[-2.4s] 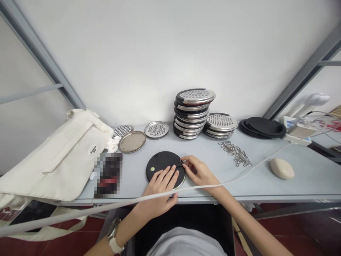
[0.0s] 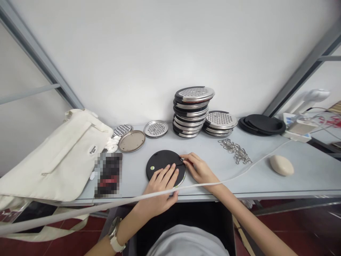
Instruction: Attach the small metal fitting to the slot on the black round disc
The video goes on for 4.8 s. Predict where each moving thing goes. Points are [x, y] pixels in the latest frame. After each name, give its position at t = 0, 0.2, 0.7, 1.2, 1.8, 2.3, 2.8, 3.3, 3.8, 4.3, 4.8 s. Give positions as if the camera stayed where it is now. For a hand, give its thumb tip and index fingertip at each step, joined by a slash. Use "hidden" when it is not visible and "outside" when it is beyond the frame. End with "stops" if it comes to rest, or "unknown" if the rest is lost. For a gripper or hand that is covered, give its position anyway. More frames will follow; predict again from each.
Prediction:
right hand: [186, 161]/[179, 159] [186, 161]/[180, 161] [189, 158]/[187, 160] [186, 159]/[187, 164] [185, 162]/[181, 160] [185, 163]/[179, 159] [185, 163]/[180, 160] [185, 163]/[180, 160] [185, 163]/[180, 160] [185, 162]/[181, 161] [185, 163]/[177, 159]

